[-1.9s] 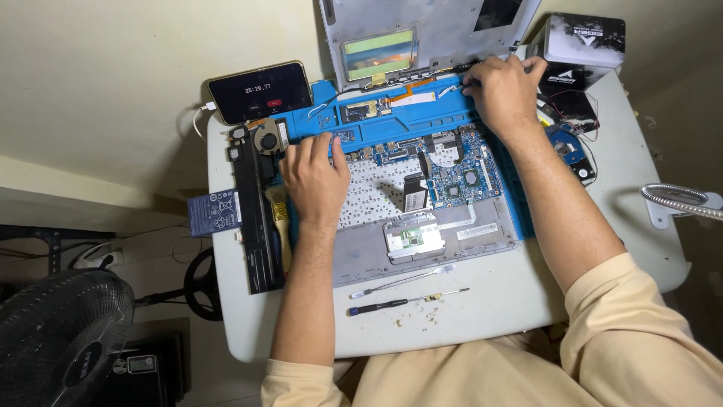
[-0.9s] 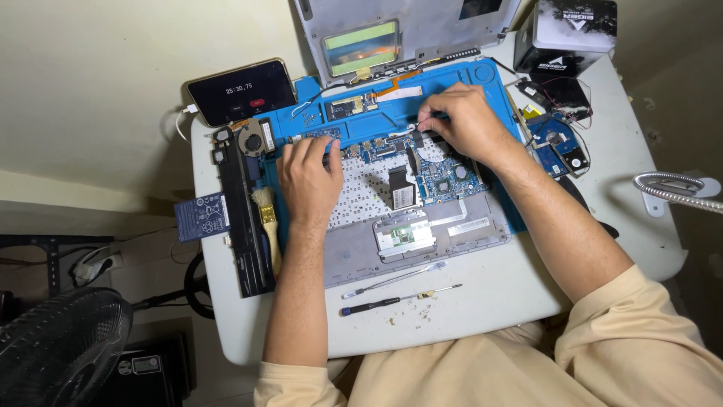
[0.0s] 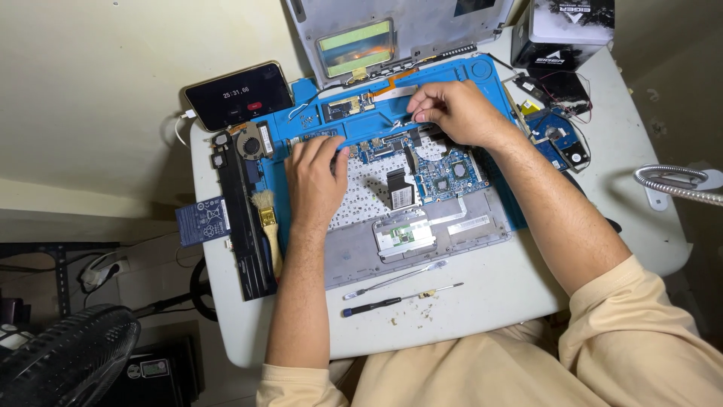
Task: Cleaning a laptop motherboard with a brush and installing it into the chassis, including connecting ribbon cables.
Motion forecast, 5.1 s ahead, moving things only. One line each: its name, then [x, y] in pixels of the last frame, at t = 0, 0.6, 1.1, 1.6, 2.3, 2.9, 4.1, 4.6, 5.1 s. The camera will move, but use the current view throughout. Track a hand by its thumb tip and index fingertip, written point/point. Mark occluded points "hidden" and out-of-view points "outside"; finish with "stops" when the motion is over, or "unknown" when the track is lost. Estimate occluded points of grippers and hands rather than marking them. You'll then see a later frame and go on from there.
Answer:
short white ribbon cable with blue ends: [395, 125] [395, 133] [386, 135] [394, 126] [396, 131] [377, 122] [330, 121] hidden hidden
left hand: [345, 150]/[342, 141] [378, 138]/[385, 133] [368, 138]/[373, 130] [380, 129]/[382, 121] [382, 131]/[387, 124] [366, 125]/[368, 114] [319, 120]/[310, 120] [317, 207]/[296, 208] [309, 207]/[290, 203]
right hand: [414, 118]/[409, 112] [412, 127]/[411, 123] [406, 128]/[405, 134] [423, 116]/[420, 109] [433, 113]/[431, 111] [442, 121]/[439, 119] [486, 127]/[496, 111] [479, 161]/[494, 140] [487, 150]/[482, 134]

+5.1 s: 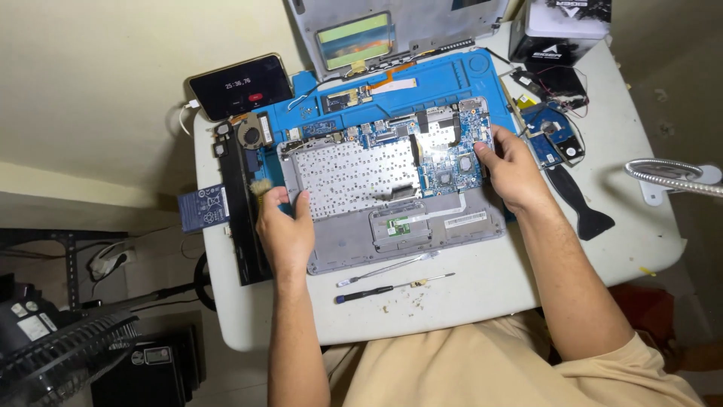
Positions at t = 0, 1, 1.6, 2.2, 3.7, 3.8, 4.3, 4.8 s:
laptop palmrest chassis with blue motherboard: [389, 185] [408, 173] [409, 168] [415, 166] [401, 183] stops
short white ribbon cable with blue ends: hidden [263, 231] [350, 235] [395, 248] [515, 150] [516, 149] [498, 131] [507, 182]
left hand: [302, 195]/[284, 192] [291, 200]/[266, 196] [343, 238]/[334, 235] [396, 256]/[378, 253] [504, 159]/[516, 159] [502, 159]/[513, 159] [473, 141]/[474, 137] [500, 190]/[506, 191]
right hand: [477, 142]/[472, 127] [523, 162]/[537, 143] [528, 153]/[539, 133] [534, 155]/[543, 133] [533, 163]/[529, 151] stops

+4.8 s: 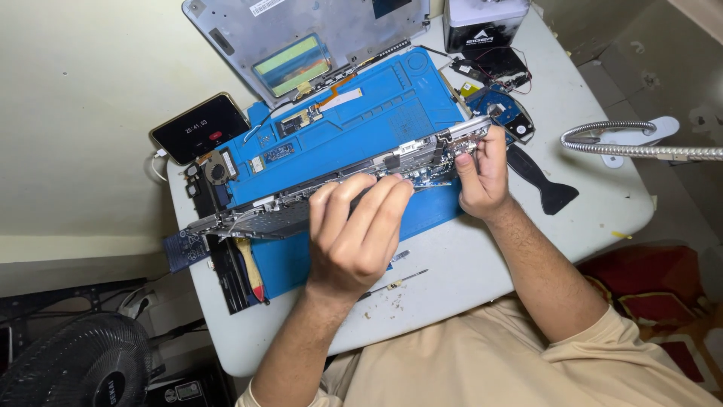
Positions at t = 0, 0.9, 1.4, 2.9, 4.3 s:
short white ribbon cable with blue ends: [409, 177] [397, 147] [391, 149] [397, 146] [398, 167]
left hand: [405, 186]/[410, 186] [378, 165]/[378, 154] [375, 176]/[371, 161] [376, 162]/[392, 158] [391, 175]/[397, 177]

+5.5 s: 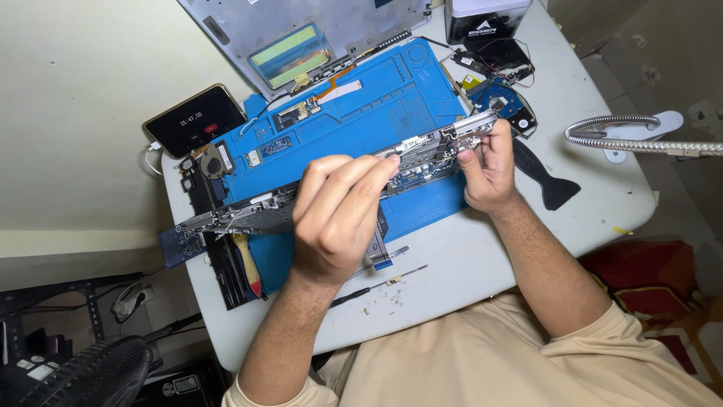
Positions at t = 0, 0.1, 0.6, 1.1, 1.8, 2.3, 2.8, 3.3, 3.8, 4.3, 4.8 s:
left hand: [388, 166]/[400, 160] [385, 160]/[394, 155] [383, 153]/[392, 145] [386, 154]/[395, 150] [386, 157]/[395, 151] [387, 156]/[394, 153] [378, 158]/[390, 155] [383, 155]/[400, 154] [376, 156]/[389, 160] [390, 157]/[398, 162] [382, 155]/[397, 157]

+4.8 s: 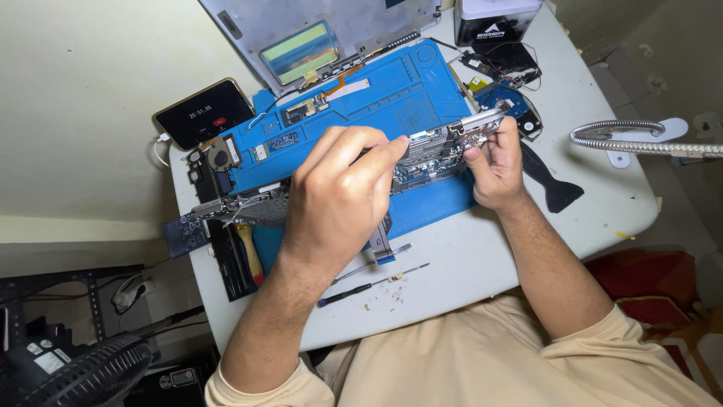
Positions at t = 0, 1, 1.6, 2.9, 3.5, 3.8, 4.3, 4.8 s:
short white ribbon cable with blue ends: [413, 138] [393, 143] [400, 140] [411, 135] [413, 137] stops
left hand: [391, 146]/[407, 148] [375, 149]/[378, 153] [381, 146]/[393, 150] [383, 157]/[395, 139] [392, 154]/[397, 143] stops
right hand: [474, 142]/[477, 127] [471, 146]/[478, 126] [471, 146]/[478, 127] [470, 145]/[477, 124] [470, 156]/[473, 123] [459, 155]/[488, 131] [441, 131]/[441, 132] [438, 127]/[438, 133]

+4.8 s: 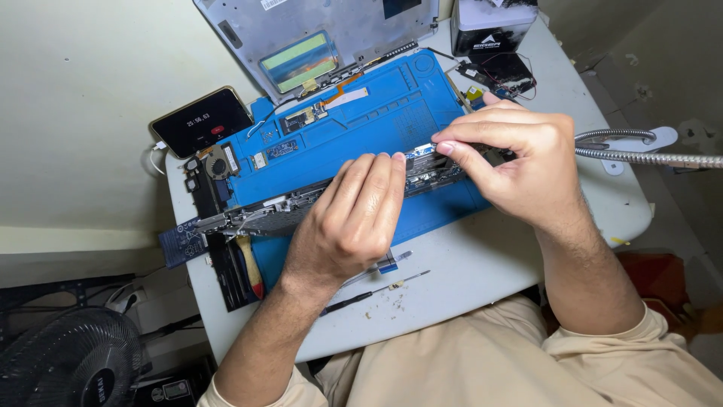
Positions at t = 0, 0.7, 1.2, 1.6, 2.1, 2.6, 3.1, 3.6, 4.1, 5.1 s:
short white ribbon cable with blue ends: [416, 151] [414, 157] [412, 163] [410, 159] [408, 161] [406, 157] [398, 153] [390, 150] [387, 155] [406, 155]
left hand: [399, 167]/[399, 158] [396, 172]/[400, 164] [392, 174]/[397, 173] [393, 172]/[395, 171] [387, 177]/[394, 174] [392, 174]/[393, 170] [375, 167]/[386, 159] [369, 169]/[369, 162] [368, 169]/[374, 165] [383, 159]/[388, 168]
right hand: [438, 139]/[438, 144] [444, 144]/[434, 153] [431, 151]/[438, 148] [425, 144]/[428, 146] [426, 147]/[425, 155] [422, 145]/[420, 151] [422, 138]/[419, 145] [417, 144]/[410, 141] [404, 143]/[392, 149] [415, 154]/[418, 136]

